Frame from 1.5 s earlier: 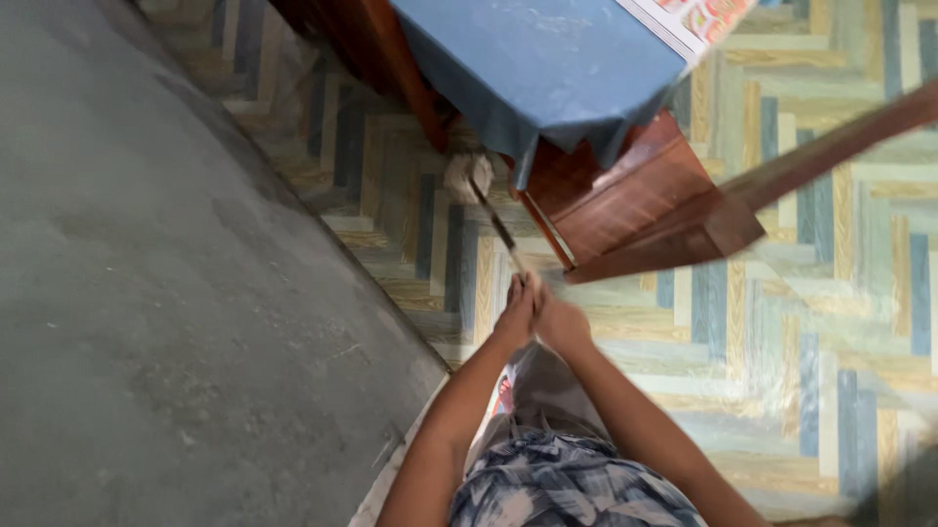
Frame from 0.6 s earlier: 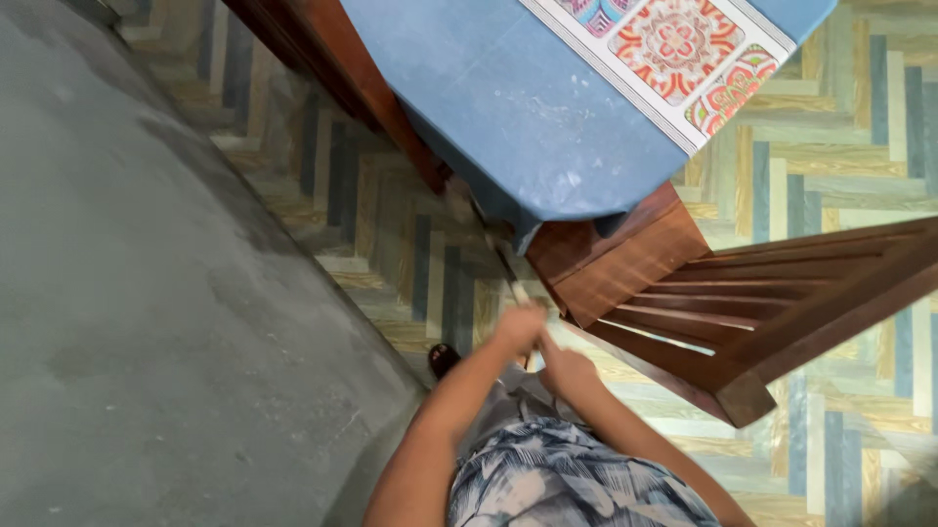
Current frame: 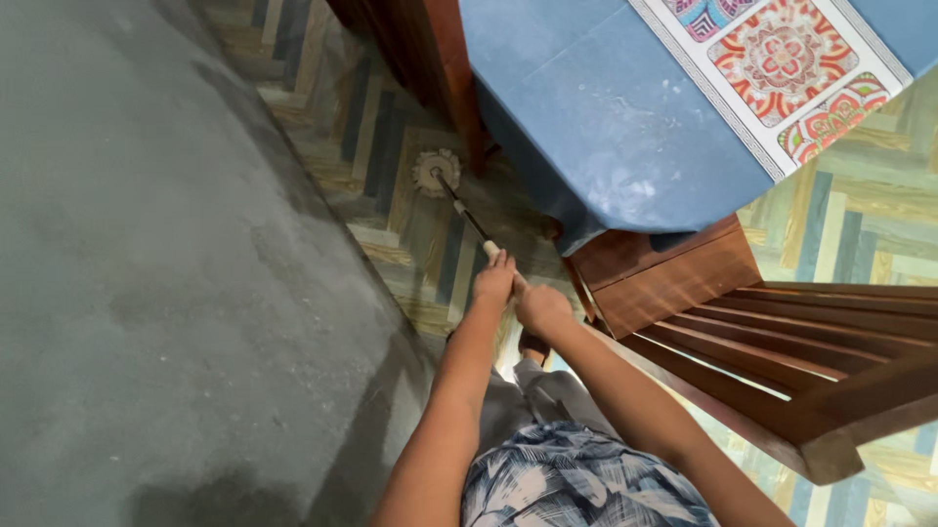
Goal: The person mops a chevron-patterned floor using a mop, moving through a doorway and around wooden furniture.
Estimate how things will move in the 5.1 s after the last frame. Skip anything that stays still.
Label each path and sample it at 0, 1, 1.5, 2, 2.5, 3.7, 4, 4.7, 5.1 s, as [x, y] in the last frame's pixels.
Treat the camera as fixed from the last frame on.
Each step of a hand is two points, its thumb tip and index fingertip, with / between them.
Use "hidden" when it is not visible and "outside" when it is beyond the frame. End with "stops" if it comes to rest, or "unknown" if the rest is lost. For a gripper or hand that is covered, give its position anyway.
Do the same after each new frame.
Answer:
spin mop with round white head: [475, 224] [462, 317] [439, 297] [522, 277] [497, 347] [524, 344] [478, 258] [434, 163] [399, 142]
left hand: [513, 278]/[516, 257] [526, 363]/[525, 353] [527, 319]/[504, 307] [558, 350]/[564, 331] [559, 386]/[562, 371] [571, 415]/[573, 401] [521, 335]/[529, 297] [493, 249]/[495, 226] [453, 222]/[451, 208]
right hand: [525, 306]/[516, 279] [540, 396]/[526, 364] [537, 358]/[533, 346] [569, 378]/[561, 345] [578, 430]/[570, 395] [577, 461]/[573, 418] [526, 351]/[526, 320] [490, 252]/[490, 224] [426, 210]/[429, 195]

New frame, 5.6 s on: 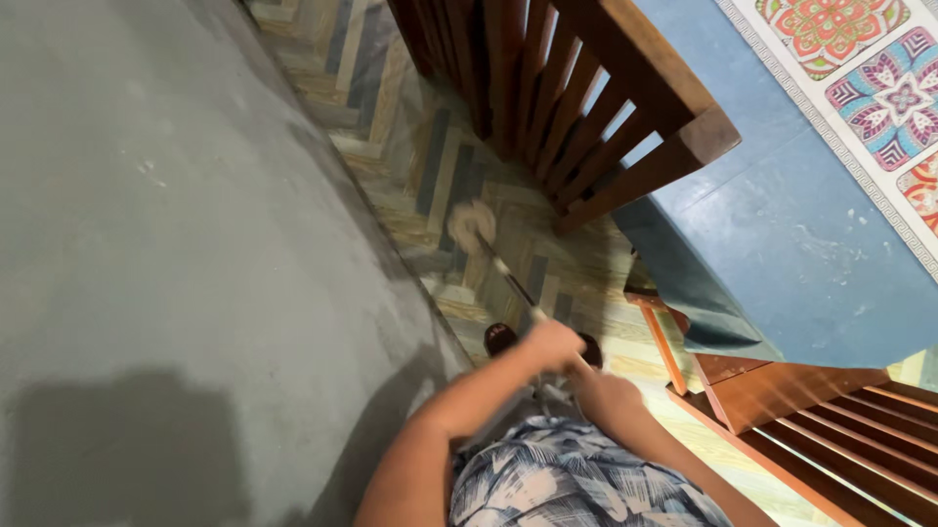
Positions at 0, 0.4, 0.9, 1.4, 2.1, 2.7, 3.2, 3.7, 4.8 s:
spin mop with round white head: [514, 284] [479, 260] [502, 330] [505, 331] [466, 292] [464, 217] [428, 130] [463, 118] [430, 109]
left hand: [562, 363]/[565, 354] [532, 320]/[532, 313] [583, 397]/[579, 391] [588, 362]/[583, 357] [517, 346]/[525, 327] [529, 286]/[538, 263] [495, 195]/[475, 160] [519, 196]/[522, 171] [465, 195]/[472, 188]
right hand: [581, 392]/[575, 364] [535, 330]/[534, 329] [596, 428]/[589, 409] [602, 392]/[601, 386] [520, 368]/[515, 343] [529, 300]/[518, 272] [477, 184]/[474, 166] [514, 194]/[513, 174] [459, 184]/[467, 166]

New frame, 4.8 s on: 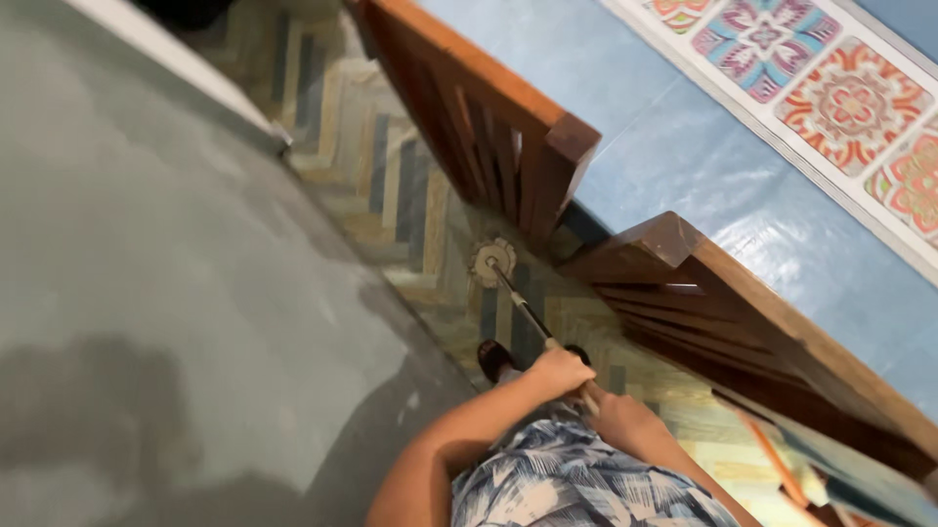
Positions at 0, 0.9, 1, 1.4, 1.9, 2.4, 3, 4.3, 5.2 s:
spin mop with round white head: [526, 310] [503, 326] [476, 314] [479, 330] [464, 346] [543, 397] [480, 311] [538, 224] [532, 231]
left hand: [576, 389]/[580, 379] [572, 371]/[566, 370] [538, 343]/[534, 345] [557, 376]/[545, 360] [526, 376]/[521, 377] [639, 463]/[632, 424] [554, 365]/[553, 342] [530, 281]/[548, 265] [498, 304]/[523, 293]
right hand: [591, 414]/[586, 381] [581, 399]/[573, 385] [550, 380]/[539, 363] [550, 393]/[554, 366] [540, 421]/[530, 394] [653, 493]/[625, 450] [552, 377]/[540, 351] [528, 266]/[542, 250] [495, 274]/[507, 273]

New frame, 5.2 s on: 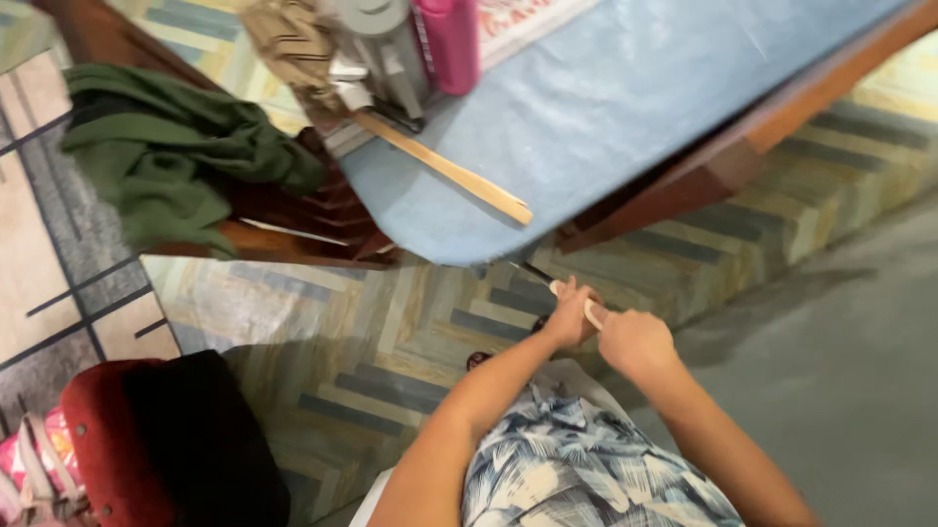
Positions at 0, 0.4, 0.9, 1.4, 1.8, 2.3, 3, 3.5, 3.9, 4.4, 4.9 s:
spin mop with round white head: [544, 278] [476, 297] [452, 304] [504, 347] [458, 304] [430, 350] [406, 419] [410, 448] [479, 437] [536, 429] [473, 461]
left hand: [602, 325]/[594, 298] [509, 349]/[509, 332] [473, 355]/[483, 341] [489, 414]/[508, 408] [430, 340]/[445, 345] [367, 378]/[382, 383] [323, 444]/[344, 447] [323, 471]/[365, 477] [392, 460]/[424, 467] [452, 441]/[510, 445] [414, 459]/[426, 464]
right hand: [599, 329]/[595, 316] [510, 358]/[512, 348] [479, 367]/[479, 360] [483, 438]/[500, 420] [402, 366]/[430, 356] [320, 405]/[361, 403] [295, 472]/[332, 468] [310, 492]/[347, 489] [388, 468]/[414, 469] [449, 463]/[482, 465] [396, 518]/[409, 512]

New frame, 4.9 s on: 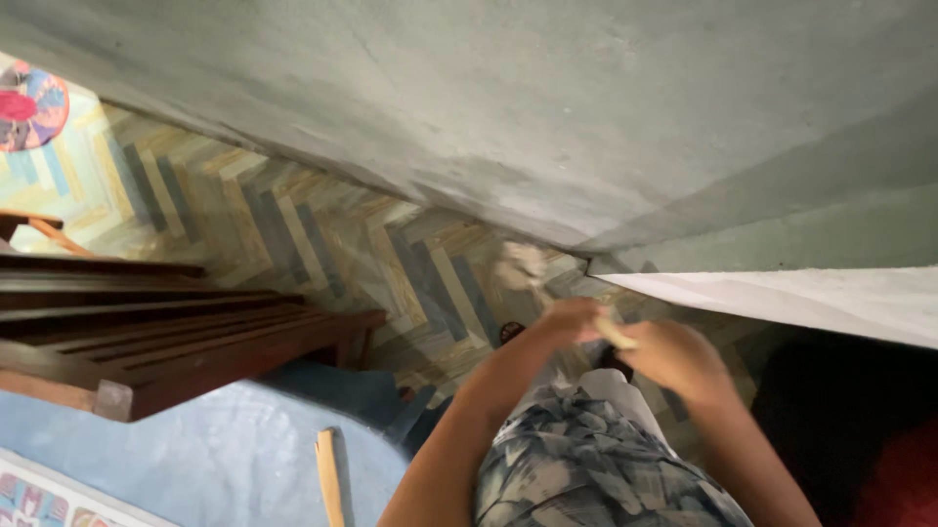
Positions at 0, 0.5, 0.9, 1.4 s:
spin mop with round white head: [550, 302] [491, 286] [653, 335] [595, 363]
left hand: [602, 335]/[600, 319] [565, 334]/[553, 299] [702, 385]/[691, 365] [664, 391]/[637, 352]
right hand: [623, 353]/[614, 342] [566, 343]/[547, 321] [740, 414]/[725, 387] [703, 422]/[674, 400]

